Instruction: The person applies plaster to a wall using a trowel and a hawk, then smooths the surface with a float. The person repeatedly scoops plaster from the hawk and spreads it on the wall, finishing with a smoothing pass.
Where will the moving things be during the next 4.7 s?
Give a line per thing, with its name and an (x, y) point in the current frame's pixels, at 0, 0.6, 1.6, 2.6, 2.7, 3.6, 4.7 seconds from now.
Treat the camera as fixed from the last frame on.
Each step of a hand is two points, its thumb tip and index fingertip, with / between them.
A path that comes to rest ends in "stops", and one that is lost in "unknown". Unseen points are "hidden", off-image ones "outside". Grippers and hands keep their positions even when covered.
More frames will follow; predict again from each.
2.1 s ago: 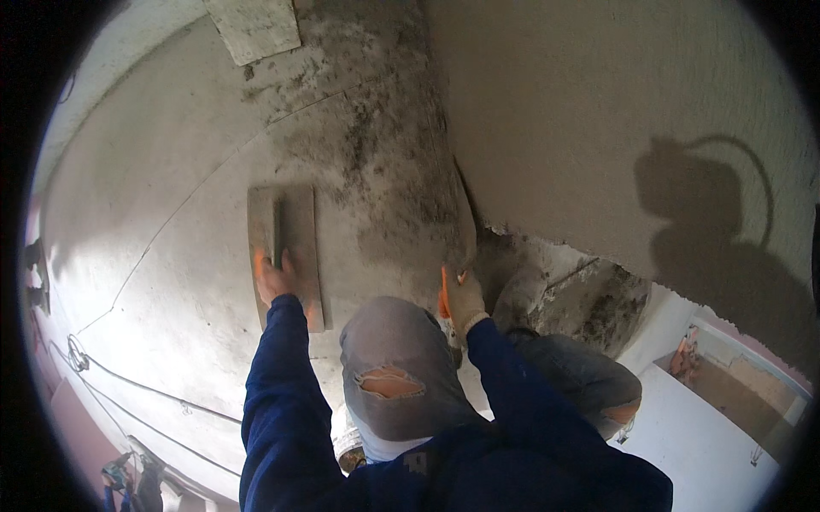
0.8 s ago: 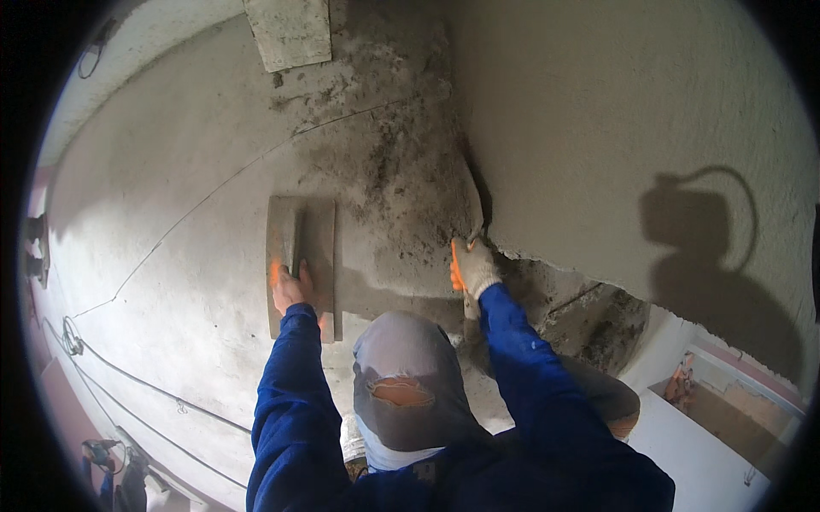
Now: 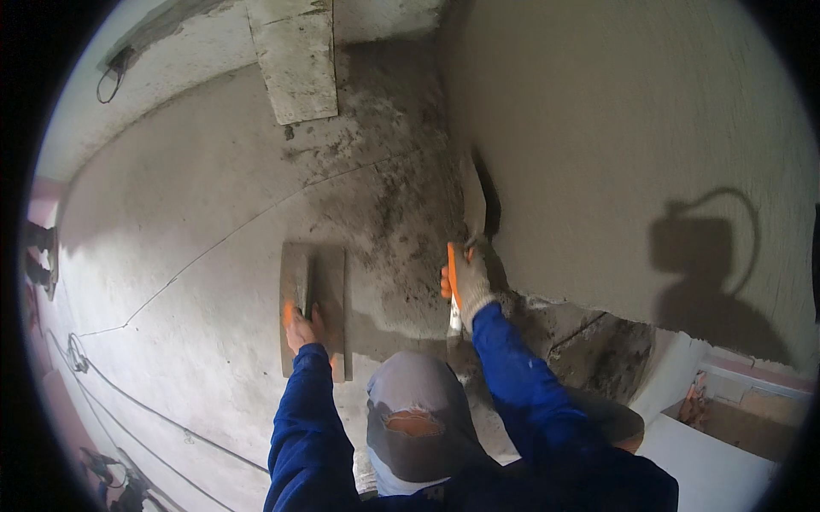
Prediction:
pointed trowel with white handle: (470, 237) (465, 192) (464, 160) (451, 96) (452, 95) (449, 99) (434, 126)
left hand: (313, 306)/(299, 312) (316, 308)/(302, 314) (319, 310)/(306, 318) (320, 318)/(307, 325) (320, 317)/(306, 324) (318, 321)/(305, 328) (319, 314)/(304, 320)
right hand: (460, 245)/(450, 256) (452, 192)/(451, 203) (455, 158)/(449, 170) (444, 93)/(442, 111) (441, 93)/(439, 109) (439, 97)/(438, 113) (421, 124)/(423, 141)

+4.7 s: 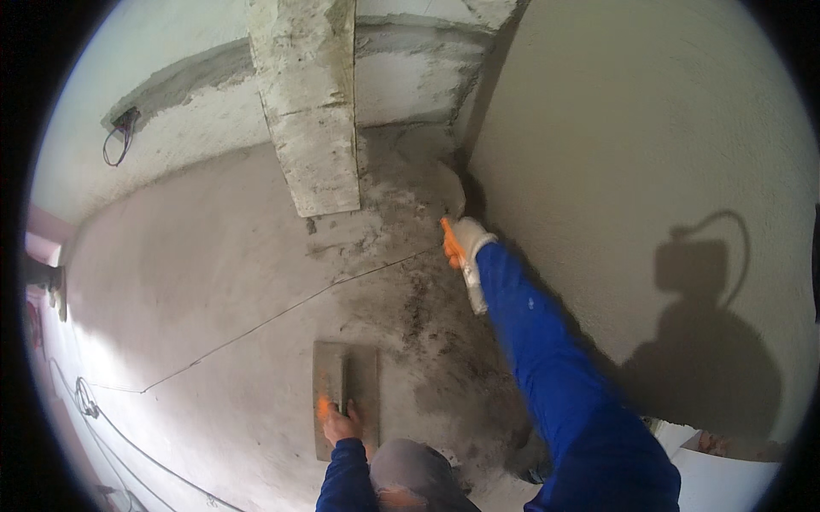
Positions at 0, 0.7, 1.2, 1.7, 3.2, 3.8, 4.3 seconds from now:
pointed trowel with white handle: (456, 220) (466, 209) (467, 190) (443, 240) (464, 185) (466, 177) (450, 221)
right hand: (444, 217)/(446, 235) (455, 205)/(449, 224) (454, 188)/(448, 204) (430, 238)/(427, 256) (453, 180)/(444, 193) (455, 174)/(449, 191) (440, 214)/(439, 233)

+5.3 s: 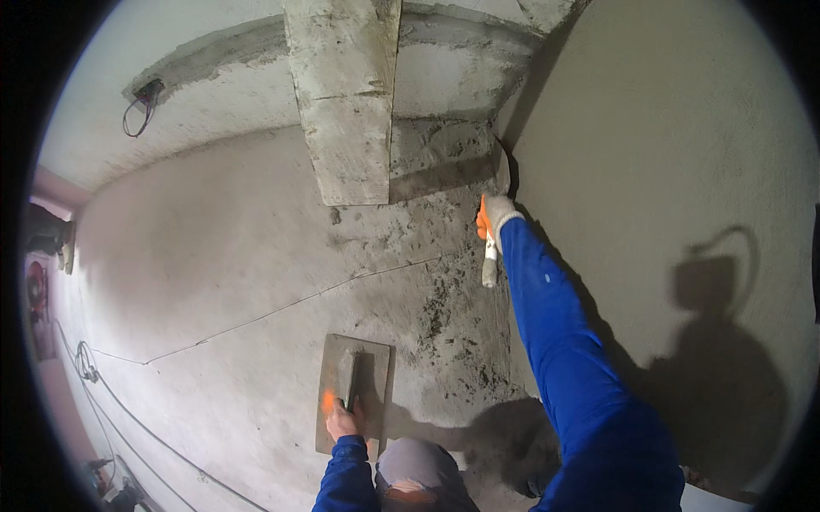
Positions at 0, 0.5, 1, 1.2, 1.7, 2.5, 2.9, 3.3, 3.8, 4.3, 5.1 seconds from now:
pointed trowel with white handle: (497, 196) (474, 202) (451, 227) (438, 246) (443, 185) (469, 181) (474, 193) (462, 262) (483, 393) (446, 407) (477, 322)
right hand: (483, 191)/(477, 209) (464, 197)/(457, 211) (441, 230)/(437, 242) (434, 249)/(431, 265) (443, 186)/(440, 203) (466, 182)/(464, 196) (461, 193)/(463, 205) (450, 281)/(451, 293) (482, 429)/(485, 422) (456, 426)/(457, 425) (471, 338)/(467, 339)

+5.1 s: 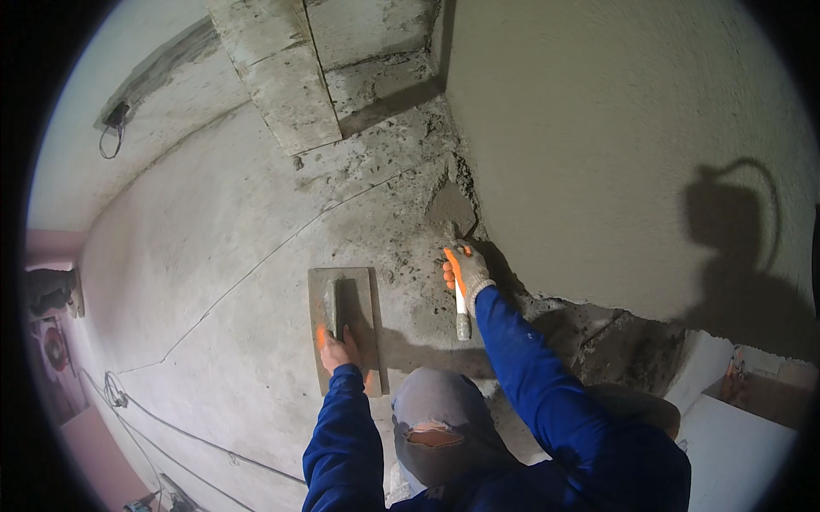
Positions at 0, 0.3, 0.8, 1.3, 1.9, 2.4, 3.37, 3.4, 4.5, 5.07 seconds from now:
pointed trowel with white handle: (454, 233) (459, 233) (460, 259) (469, 326) (478, 299) (457, 329) (466, 264) (465, 259) (475, 269) (519, 342)
left hand: (345, 326)/(333, 336) (346, 326)/(331, 333) (345, 326)/(331, 334) (343, 325)/(330, 333) (343, 325)/(330, 333) (343, 325)/(330, 332) (345, 326)/(331, 334) (345, 325)/(332, 333) (349, 325)/(336, 332) (343, 318)/(328, 320)
right hand: (451, 250)/(447, 252) (457, 248)/(455, 252) (454, 283)/(456, 286) (467, 349)/(468, 349) (476, 320)/(475, 320) (458, 353)/(464, 340) (459, 278)/(460, 282) (459, 277)/(460, 280) (470, 303)/(475, 307) (533, 364)/(537, 347)

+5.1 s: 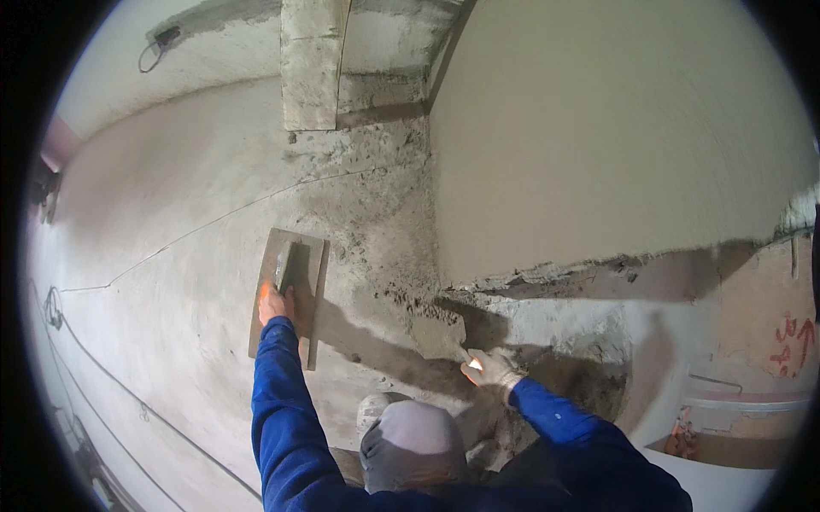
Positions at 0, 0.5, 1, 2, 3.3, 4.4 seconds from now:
rectangular plastering float: (290, 294) (273, 332) (291, 349) (546, 364) (563, 379) (344, 407)
pointed trowel with white handle: (452, 344) (554, 385) (588, 424) (570, 414) (575, 418) (551, 293)
left hand: (288, 289)/(274, 289) (264, 331)/(251, 319) (275, 357)/(263, 342) (553, 379)/(546, 359) (562, 364)/(559, 361) (336, 398)/(326, 388)
right hand: (464, 367)/(470, 353) (569, 404)/(570, 392) (586, 441)/(575, 441) (562, 426)/(562, 428) (565, 431)/(573, 427) (541, 308)/(541, 312)

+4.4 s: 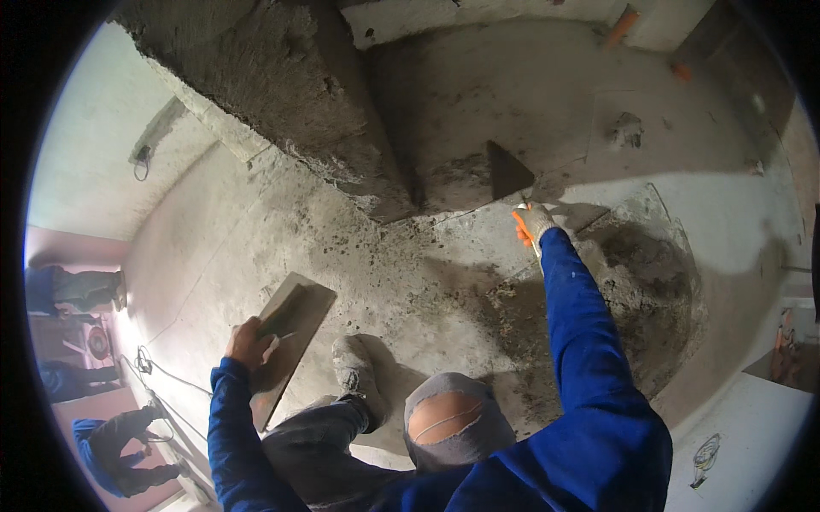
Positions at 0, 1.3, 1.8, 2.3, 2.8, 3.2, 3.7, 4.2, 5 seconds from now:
rectangular plastering float: (282, 343) (259, 345) (256, 340) (263, 336) (264, 347) stops
pointed trowel with white handle: (519, 192) (454, 221) (493, 244) (508, 280) (441, 245) (443, 244) (441, 248) (443, 249) (438, 243)
left hand: (271, 334)/(264, 327) (245, 341)/(240, 341) (244, 340)/(236, 334) (250, 326)/(244, 326) (249, 339)/(243, 339) stops
right hand: (511, 212)/(517, 217) (453, 239)/(460, 243) (510, 269)/(497, 273) (510, 313)/(499, 310) (451, 266)/(463, 265) (453, 264)/(464, 260) (451, 269)/(461, 267) (451, 266)/(462, 267) (449, 260)/(458, 267)

